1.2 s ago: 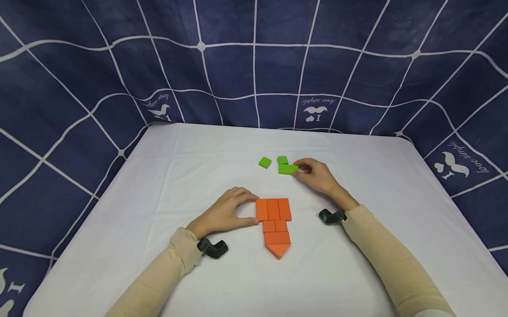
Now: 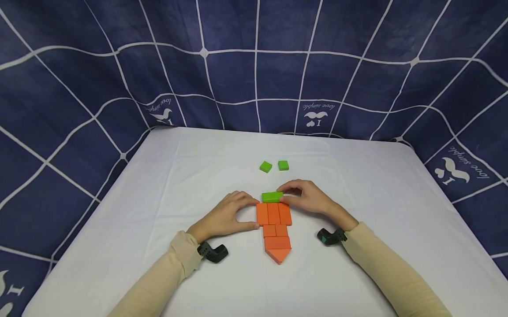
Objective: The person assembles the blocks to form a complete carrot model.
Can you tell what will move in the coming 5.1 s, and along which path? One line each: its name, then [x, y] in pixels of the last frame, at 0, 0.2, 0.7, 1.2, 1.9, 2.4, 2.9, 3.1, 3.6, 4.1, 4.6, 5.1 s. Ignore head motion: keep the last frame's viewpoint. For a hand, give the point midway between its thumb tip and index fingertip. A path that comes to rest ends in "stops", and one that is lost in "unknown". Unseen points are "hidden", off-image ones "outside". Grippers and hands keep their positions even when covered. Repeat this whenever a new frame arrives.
small green square block: [283, 165] [283, 165] [283, 165] [283, 164] [283, 167] [282, 181] [282, 188] stops
left hand: [256, 217] [256, 217] [256, 216] [256, 217] [256, 217] [256, 216] [256, 216] [256, 217] [256, 216] [251, 199] stops
right hand: [277, 198] [277, 198] [277, 185] [285, 164] [285, 168] [284, 181] [283, 191] [283, 192] [283, 192] [284, 192] stops

